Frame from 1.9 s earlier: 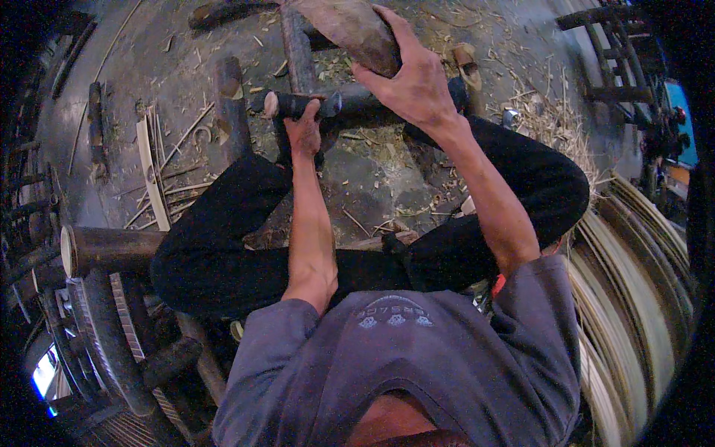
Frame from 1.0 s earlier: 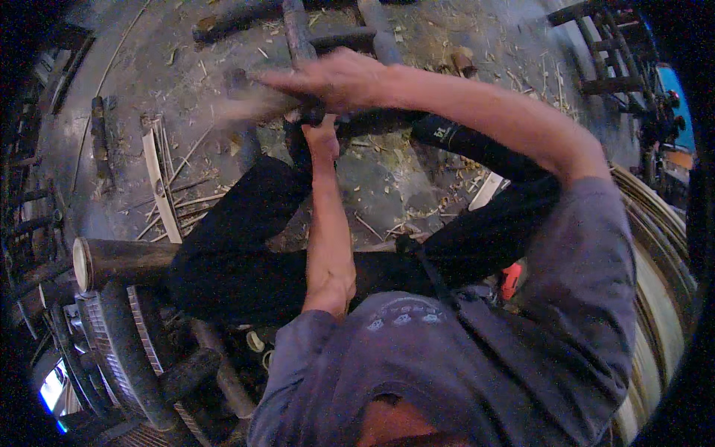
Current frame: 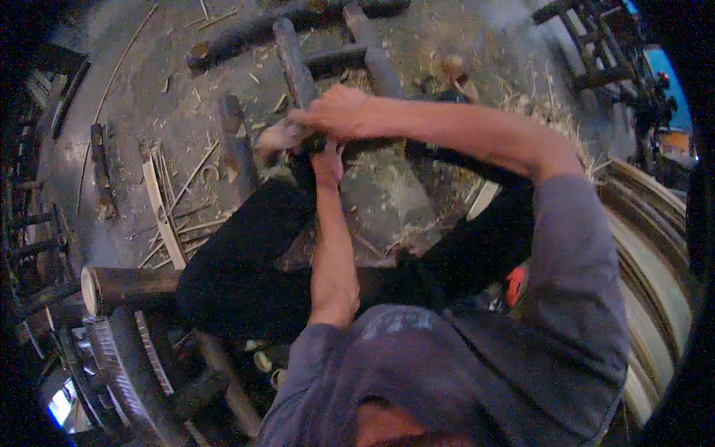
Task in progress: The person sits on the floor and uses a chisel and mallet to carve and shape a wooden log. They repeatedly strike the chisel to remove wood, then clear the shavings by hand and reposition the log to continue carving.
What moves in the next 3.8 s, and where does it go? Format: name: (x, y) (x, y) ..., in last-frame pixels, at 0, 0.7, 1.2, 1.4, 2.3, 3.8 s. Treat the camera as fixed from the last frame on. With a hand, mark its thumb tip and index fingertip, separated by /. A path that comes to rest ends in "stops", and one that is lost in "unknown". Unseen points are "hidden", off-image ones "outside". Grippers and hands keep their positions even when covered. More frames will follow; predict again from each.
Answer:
wooden club mallet: (290, 132) (438, 44) (524, 131) (519, 130) (453, 118) (315, 93)
chisel with black-wrapped wooden handle: (317, 143) (386, 117) (426, 124) (420, 121) (384, 91) (316, 119)
left hand: (339, 140)/(322, 131) (405, 120)/(387, 104) (425, 138)/(424, 116) (420, 135)/(417, 112) (400, 101)/(384, 81) (335, 116)/(326, 108)
right hand: (329, 131)/(293, 108) (450, 94)/(468, 49) (508, 156)/(523, 151) (505, 154)/(520, 149) (438, 150)/(465, 138) (349, 116)/(334, 77)

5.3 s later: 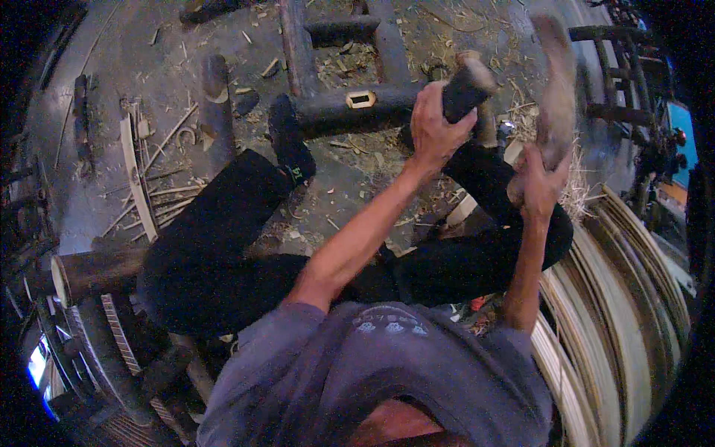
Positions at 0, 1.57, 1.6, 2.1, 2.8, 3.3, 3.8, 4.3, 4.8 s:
wooden club mallet: (555, 112) (459, 90) (468, 87) (430, 74) (260, 71) (524, 108) (525, 151) (522, 153) (447, 118)
chisel with black-wrapped wooden handle: (458, 101) (412, 89) (408, 89) (316, 32) (305, 108) (445, 110) (414, 109) (411, 100) (398, 89)
left hand: (468, 114)/(444, 88) (421, 101)/(406, 85) (420, 100)/(405, 84) (345, 42)/(340, 37) (316, 110)/(311, 99) (455, 126)/(446, 104) (415, 122)/(415, 96) (412, 114)/(407, 94) (406, 101)/(400, 82)
right hand: (528, 143)/(551, 134) (458, 119)/(474, 106) (462, 119)/(476, 107) (424, 114)/(446, 90) (310, 104)/(284, 59) (499, 137)/(529, 122) (495, 169)/(521, 167) (454, 145)/(475, 142) (420, 145)/(444, 141)

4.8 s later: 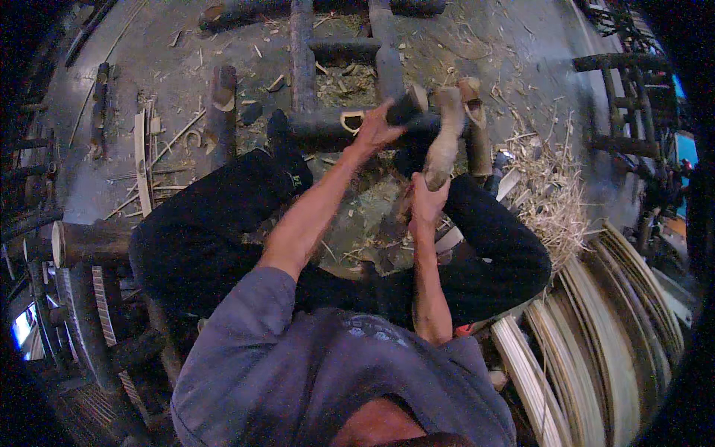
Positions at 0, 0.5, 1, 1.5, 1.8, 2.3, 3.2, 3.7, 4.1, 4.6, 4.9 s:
wooden club mallet: (444, 145) (294, 149) (289, 137) (257, 163) (426, 125) (493, 176) (319, 94) (470, 145) (458, 156) (484, 132) (517, 153)
chisel with black-wrapped wooden handle: (398, 113) (310, 120) (316, 122) (311, 123) (368, 124) (408, 123) (292, 113) (413, 126) (408, 128) (378, 81) (283, 53)
left hand: (405, 126)/(400, 107) (304, 118)/(306, 113) (328, 126)/(319, 111) (320, 122)/(321, 113) (395, 142)/(389, 128) (412, 139)/(413, 113) (316, 120)/(314, 113) (423, 138)/(415, 119) (414, 147)/(409, 124) (391, 90)/(372, 72) (286, 60)/(261, 60)
right hand: (414, 170)/(439, 168) (302, 201)/(332, 164) (262, 193)/(285, 151) (283, 203)/(298, 159) (411, 166)/(437, 149) (467, 184)/(455, 183) (325, 146)/(355, 114) (462, 164)/(457, 167) (449, 174)/(444, 175) (478, 134)/(472, 140) (507, 146)/(511, 161)

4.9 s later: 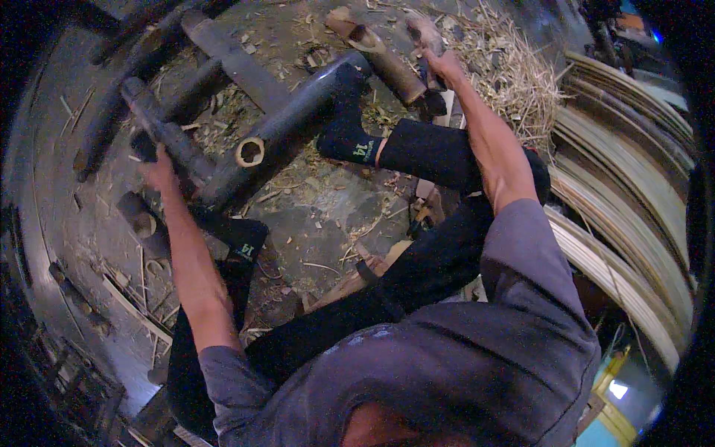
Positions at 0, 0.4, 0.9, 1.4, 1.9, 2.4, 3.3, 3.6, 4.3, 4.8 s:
wooden club mallet: (428, 42) (439, 56) stops
chisel with black-wrapped wooden handle: (145, 150) (144, 181) (156, 188) stops
black-handled carving knife: (433, 80) (433, 80) (433, 80) (434, 80) (558, 184) (522, 175) (290, 202) (283, 185) (261, 132) (265, 187)
left hand: (154, 150)/(138, 168) (152, 173)/(141, 195) (242, 168)/(210, 149) (246, 177)/(215, 150) (244, 172)/(216, 144) (233, 185)/(213, 154) (259, 137)/(277, 150) (305, 160)/(290, 171) (249, 118)/(272, 113) (253, 172)/(279, 161)
right hand: (412, 46)/(428, 55) (456, 85)/(457, 83) (439, 93)/(437, 80) (418, 95)/(429, 78) (543, 176)/(548, 168) (519, 166)/(522, 160) (276, 155)/(284, 129) (286, 168)/(285, 163) (277, 135)/(269, 122) (296, 185)/(266, 167)

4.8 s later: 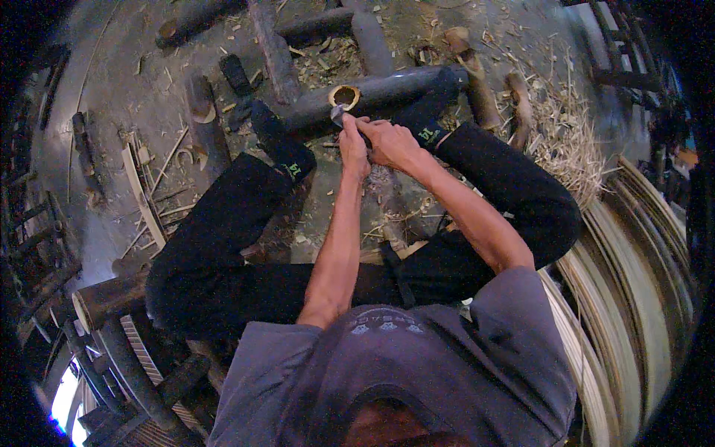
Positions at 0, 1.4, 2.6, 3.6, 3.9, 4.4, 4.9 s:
black-handled carving knife: (355, 127) (345, 130) (370, 95) (322, 135) (349, 151) (428, 7) (301, 68)
left hand: (342, 115)/(366, 120) (344, 109)/(342, 126) (359, 76)/(378, 88) (340, 110)/(326, 117) (369, 119)/(354, 119) (325, 41)/(349, 65) (268, 50)/(279, 43)
right hand: (373, 145)/(356, 117) (335, 143)/(340, 111) (372, 104)/(366, 93) (311, 124)/(321, 106) (349, 126)/(362, 115) (436, 1)/outside (290, 52)/(292, 52)

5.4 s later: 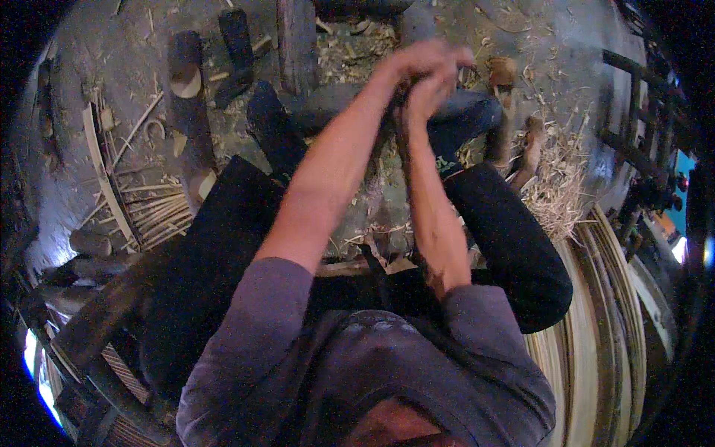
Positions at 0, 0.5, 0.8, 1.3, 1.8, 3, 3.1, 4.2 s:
black-handled carving knife: (422, 80) (413, 54) (401, 56) (331, 74) (333, 66) (399, 51) (402, 50) (427, 92)
left hand: (466, 68)/(461, 65) (439, 32)/(440, 21) (451, 31)/(450, 28) (324, 41)/(318, 36) (311, 35)/(312, 27) (399, 5)/(381, 12) (403, 0)/(382, 10) (475, 89)/(464, 78)
right hand: (447, 63)/(439, 54) (422, 41)/(430, 40) (427, 37)/(424, 38) (327, 54)/(320, 47) (314, 54)/(301, 46) (405, 27)/(383, 29) (406, 27)/(385, 30) (456, 93)/(444, 75)

